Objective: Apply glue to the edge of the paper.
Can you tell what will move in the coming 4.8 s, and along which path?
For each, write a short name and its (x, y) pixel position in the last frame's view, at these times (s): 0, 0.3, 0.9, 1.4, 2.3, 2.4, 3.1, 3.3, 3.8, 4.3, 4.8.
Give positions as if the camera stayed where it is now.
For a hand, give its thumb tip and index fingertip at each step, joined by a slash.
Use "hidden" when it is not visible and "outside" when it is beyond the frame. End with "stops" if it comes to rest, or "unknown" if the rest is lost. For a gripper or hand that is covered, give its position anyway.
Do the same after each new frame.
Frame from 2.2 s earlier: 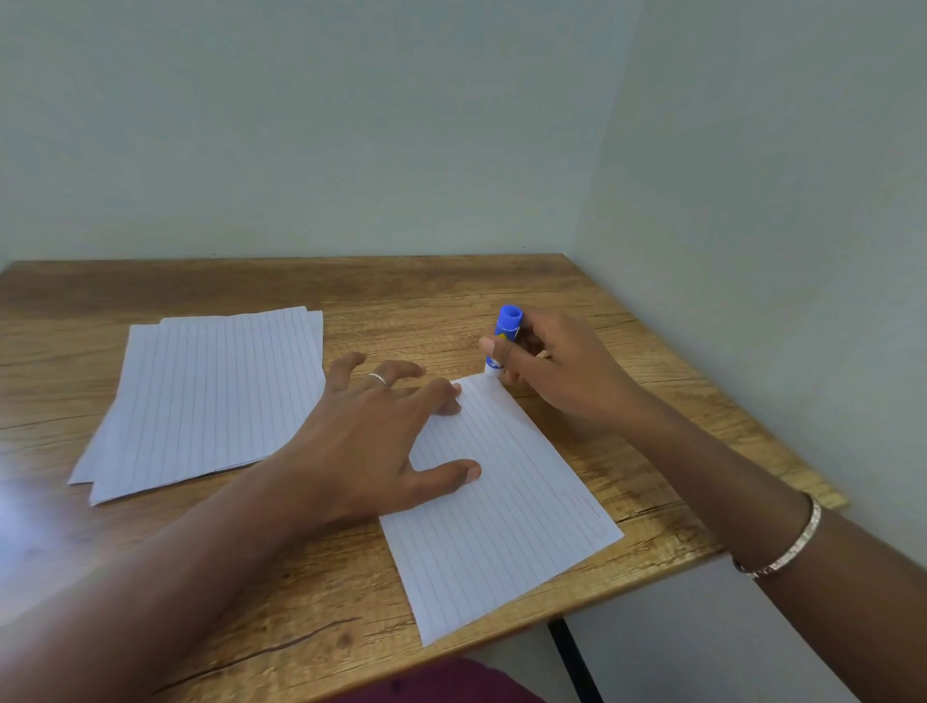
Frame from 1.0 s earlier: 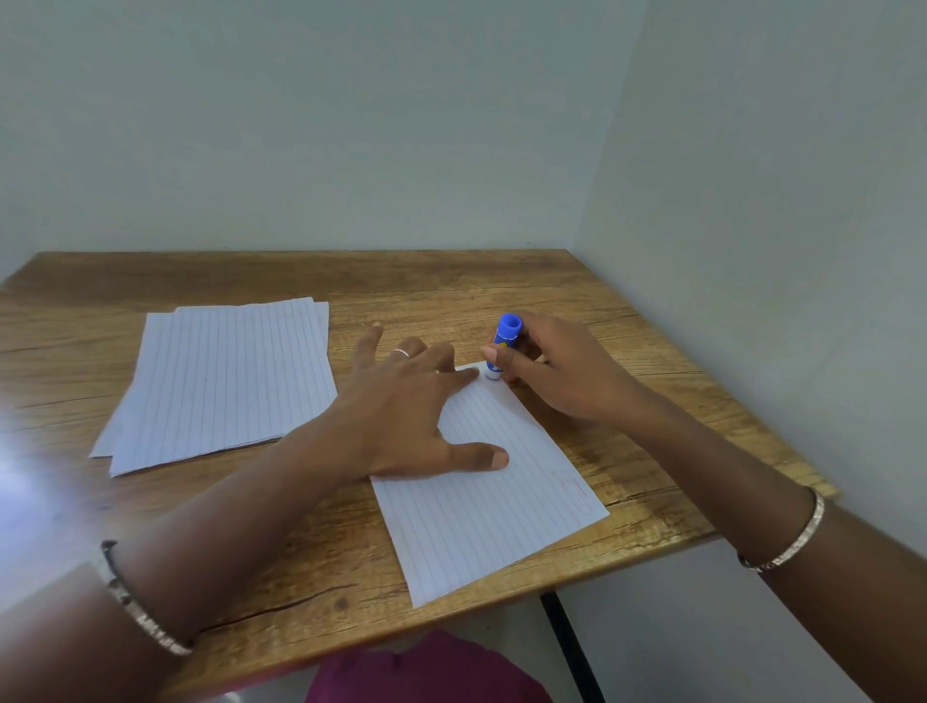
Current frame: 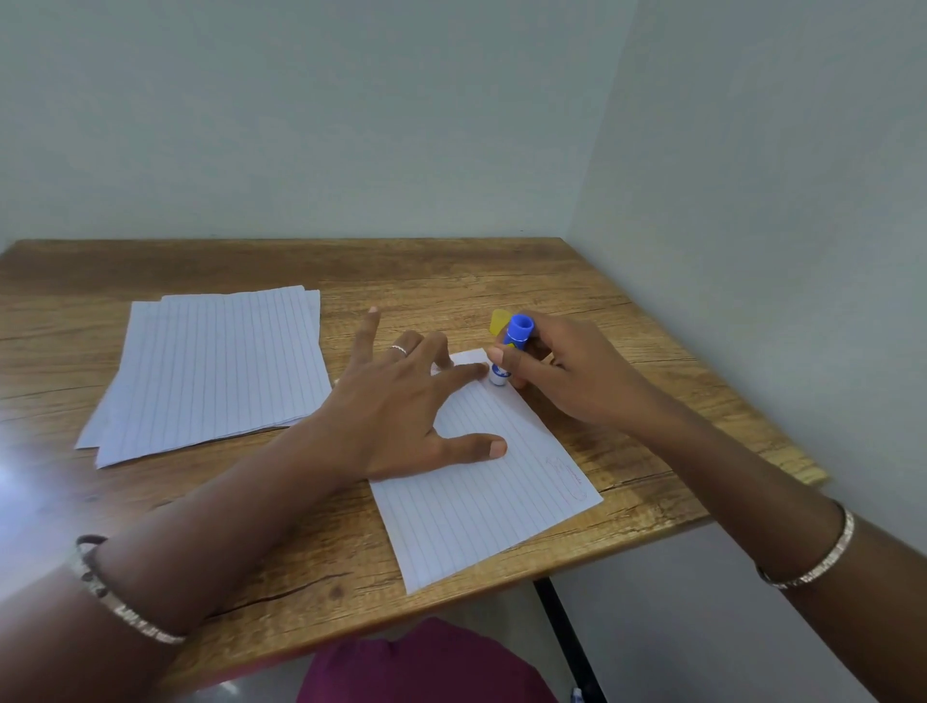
blue glue stick: (511, 346) (531, 364) (544, 383) (553, 391) (599, 422) (584, 402) (576, 408) (568, 419) (616, 376) (573, 328) (565, 338)
lined paper sheet with glued edges: (471, 468) (471, 468) (471, 468) (471, 468) (471, 468) (457, 454) (456, 445) (456, 444) (456, 436) (453, 436) (452, 452)
left hand: (503, 435)/(486, 359) (499, 432)/(482, 357) (499, 433)/(482, 354) (498, 433)/(479, 354) (493, 428)/(471, 352) (491, 427)/(470, 353) (485, 412)/(461, 353) (485, 411)/(459, 354) (482, 408)/(446, 355) (448, 361)/(454, 331) (410, 365)/(428, 328)
right hand: (490, 346)/(508, 361) (512, 355)/(534, 377) (523, 379)/(540, 403) (529, 385)/(549, 410) (573, 407)/(595, 442) (563, 388)/(578, 424) (550, 402)/(567, 431) (548, 410)/(566, 438) (599, 365)/(599, 372) (559, 328)/(568, 322) (542, 361)/(568, 320)

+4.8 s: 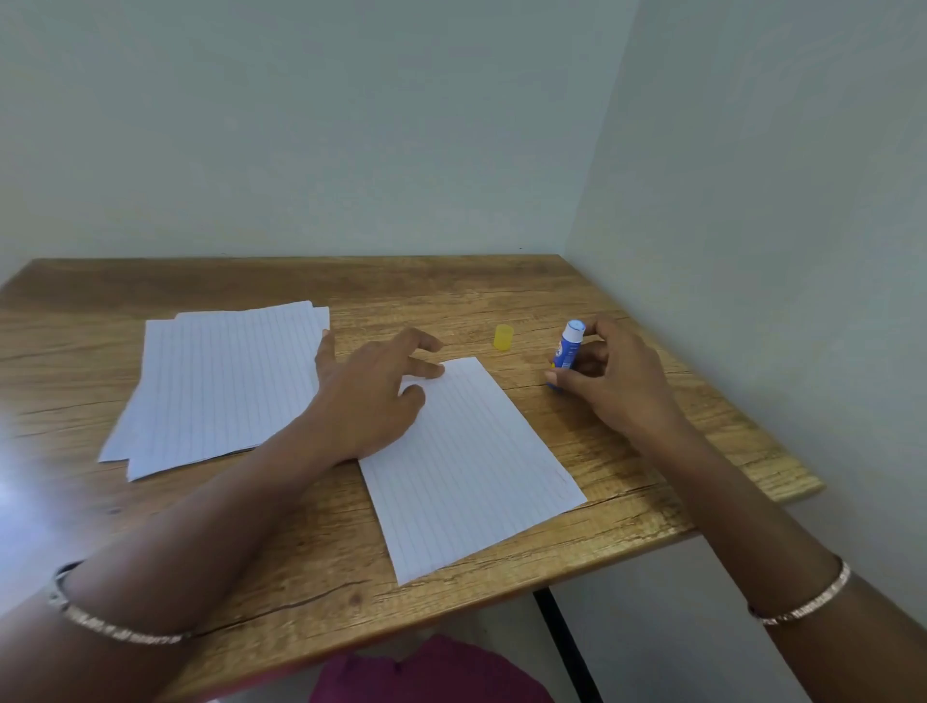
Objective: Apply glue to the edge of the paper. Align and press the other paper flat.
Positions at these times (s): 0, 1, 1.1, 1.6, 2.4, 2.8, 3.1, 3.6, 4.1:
lined paper sheet: (232, 386) (232, 386) (232, 386) (253, 375) (227, 343) (198, 235) (482, 268) (509, 401) (476, 411)
left hand: (418, 378)/(435, 343) (381, 321)/(389, 291) (327, 306)/(329, 288) (194, 325)/(145, 319) (93, 264)/(105, 259) (96, 116)/(91, 117) (420, 314)/(424, 304) (348, 343)/(362, 342) (280, 397)/(286, 351)
right hand: (545, 374)/(568, 335) (479, 421)/(474, 425) (478, 421)/(474, 426) (486, 413)/(469, 414) (440, 387)/(426, 391) (389, 287)/(391, 281) (549, 196)/(444, 279) (557, 399)/(548, 389) (514, 408)/(520, 395)

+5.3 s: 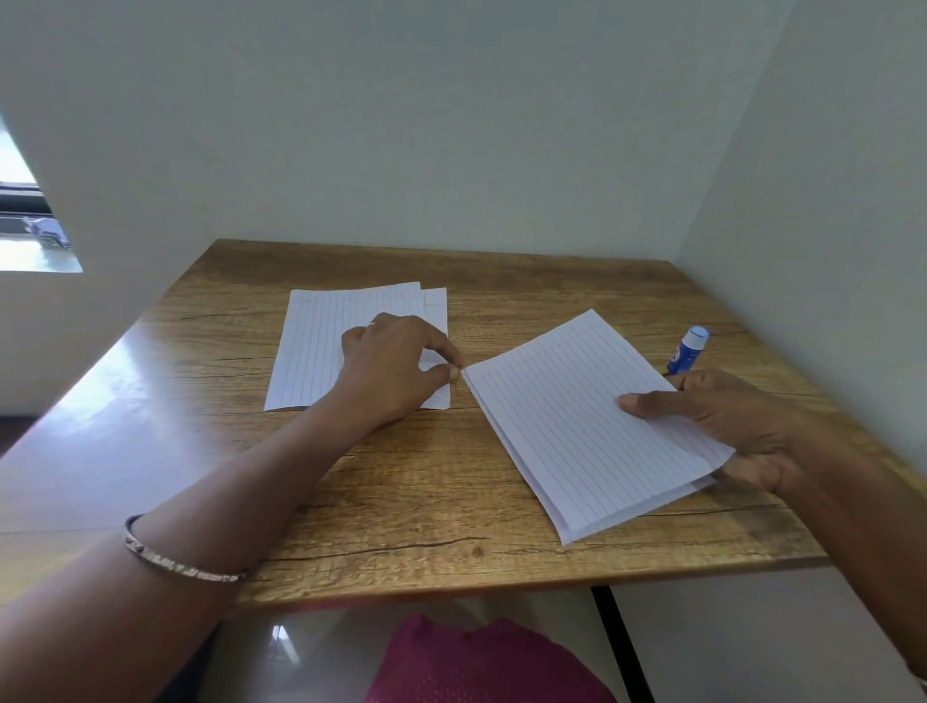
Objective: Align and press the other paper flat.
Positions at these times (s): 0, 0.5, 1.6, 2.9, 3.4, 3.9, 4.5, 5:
lined paper sheet: (587, 416) (588, 416) (586, 411) (566, 446) (564, 446) (572, 450) (577, 473) (584, 387)
left hand: (457, 361)/(459, 354) (457, 361)/(464, 356) (459, 362)/(466, 360) (500, 386)/(463, 372) (500, 386)/(481, 359) (503, 382)/(481, 372) (549, 404)/(498, 395) (573, 313)/(542, 301)
right hand: (629, 410)/(622, 404) (627, 410)/(619, 405) (616, 412)/(617, 404) (547, 377)/(536, 359) (549, 373)/(540, 359) (618, 403)/(605, 390) (633, 456)/(649, 427) (590, 277)/(592, 263)

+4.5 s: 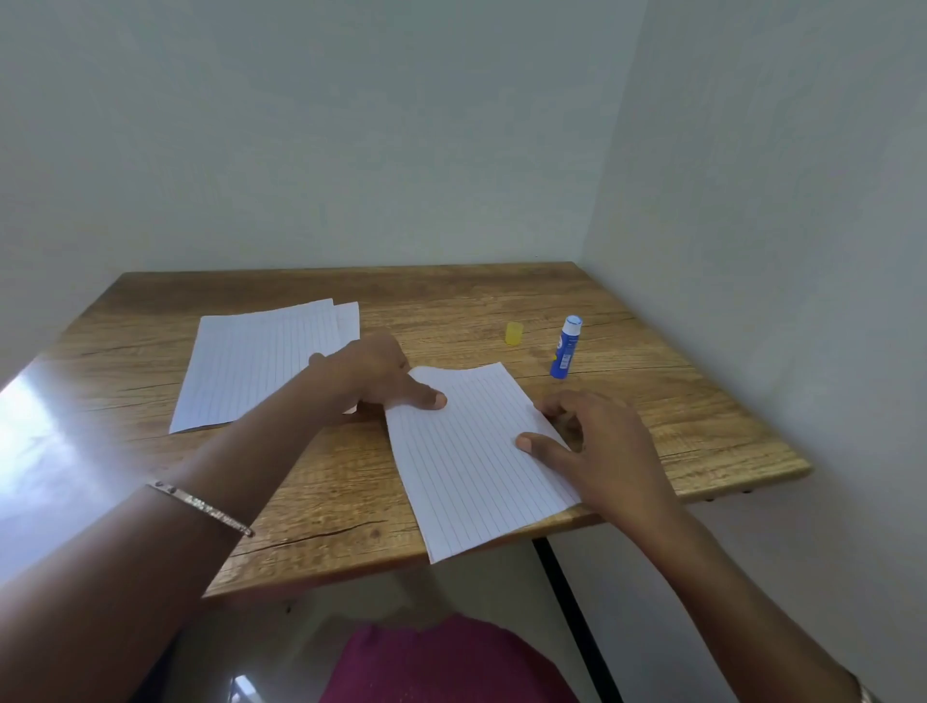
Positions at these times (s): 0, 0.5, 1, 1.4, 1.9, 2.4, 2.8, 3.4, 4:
lined paper sheet: (475, 454) (468, 376) (435, 352) (430, 345) (425, 351) (432, 357) (438, 355) (441, 354) (433, 345)
left hand: (447, 396)/(401, 393) (450, 311)/(424, 303) (396, 268)/(394, 269) (391, 264)/(389, 253) (413, 279)/(404, 268) (414, 280)/(410, 277) (418, 275)/(416, 274) (431, 265)/(436, 261) (399, 253)/(403, 255)
right hand: (518, 431)/(534, 405) (459, 279)/(464, 266) (433, 273)/(441, 275) (447, 271)/(453, 266) (447, 280)/(452, 270) (449, 274)/(451, 274) (451, 274)/(455, 273) (437, 282)/(440, 272) (438, 284)/(442, 279)

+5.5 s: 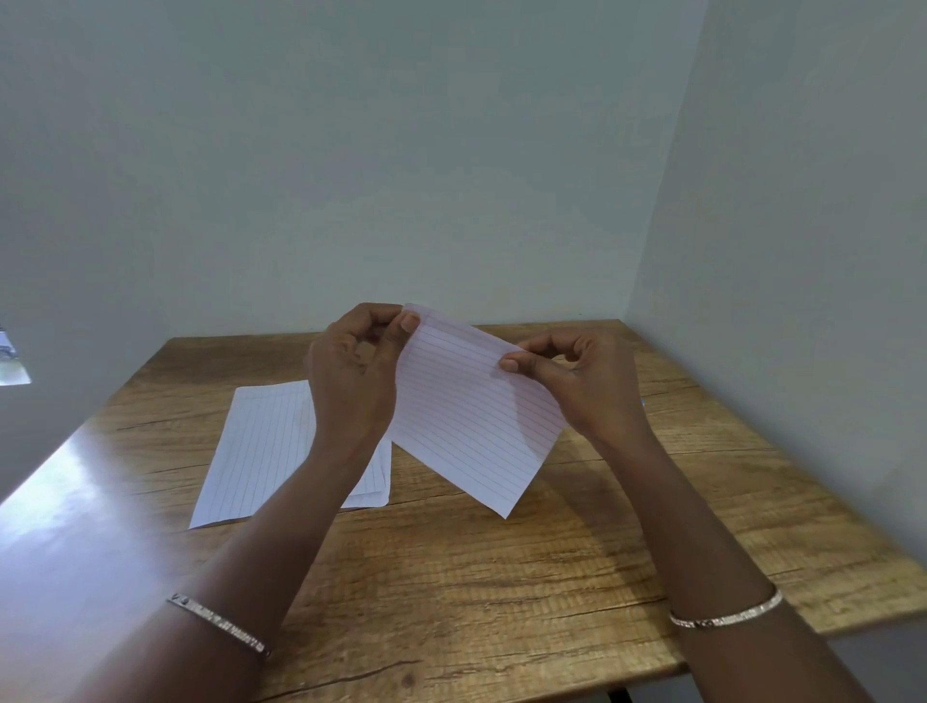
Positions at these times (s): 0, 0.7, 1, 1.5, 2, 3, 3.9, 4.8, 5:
lined paper sheet: (468, 406) (456, 389) (459, 395) (453, 420) (446, 420) (426, 399) (441, 384) (424, 374) (425, 384)
left hand: (403, 310)/(407, 312) (371, 300)/(378, 305) (397, 306)/(393, 278) (457, 336)/(448, 342) (441, 320)/(439, 330) (387, 306)/(388, 316) (358, 318)/(364, 324) (338, 326)/(344, 337) (336, 337)/(343, 349)
right hand: (507, 357)/(513, 350) (530, 335)/(531, 332) (528, 340)/(531, 333) (513, 344)/(515, 338) (503, 356)/(507, 350) (509, 359)/(513, 358) (503, 367)/(508, 373) (487, 423)/(488, 401) (485, 422)/(487, 394)

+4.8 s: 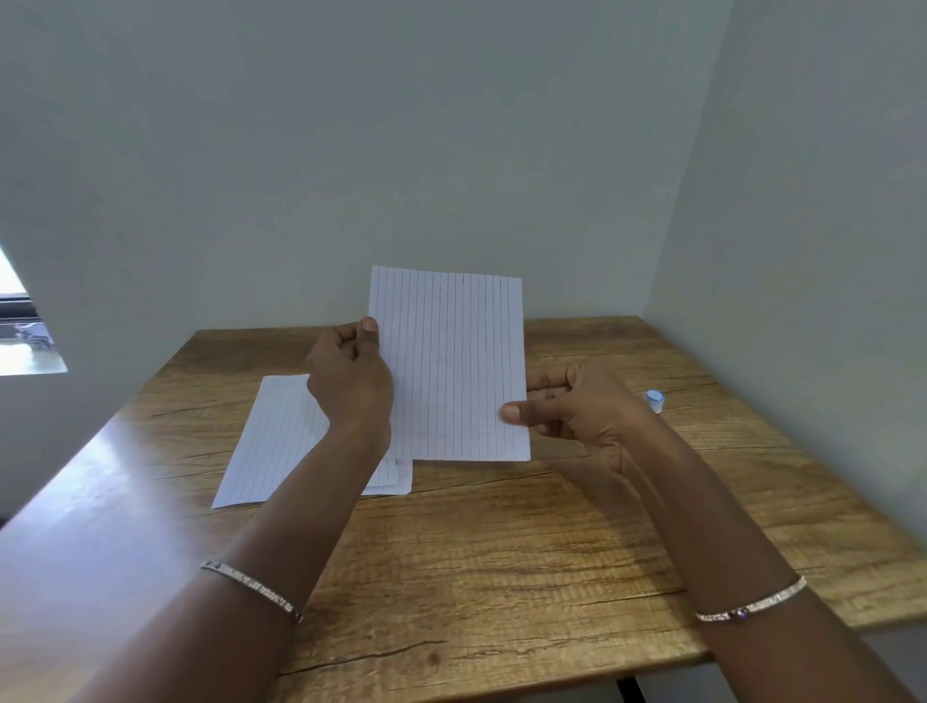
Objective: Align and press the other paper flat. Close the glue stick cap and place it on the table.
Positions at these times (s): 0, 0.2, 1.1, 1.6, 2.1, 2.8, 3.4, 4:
blue glue stick: (653, 403) (653, 403) (653, 403) (643, 416) (534, 394) (536, 380) (520, 376) (523, 380)
lined paper sheet: (449, 365) (449, 376) (507, 490) stops
left hand: (364, 319)/(368, 330) (361, 329)/(367, 342) (434, 436)/(409, 402) (531, 401)/(521, 392) (527, 372)/(545, 373) (538, 378)/(544, 361) (521, 374)/(516, 362) (523, 379)/(516, 366)
right hand: (509, 416)/(509, 394) (507, 414)/(508, 387) (596, 474)/(604, 484) (621, 412)/(631, 405) (548, 390)/(514, 414) (546, 420)/(546, 406) (549, 405)/(547, 396) (553, 392)/(543, 396)

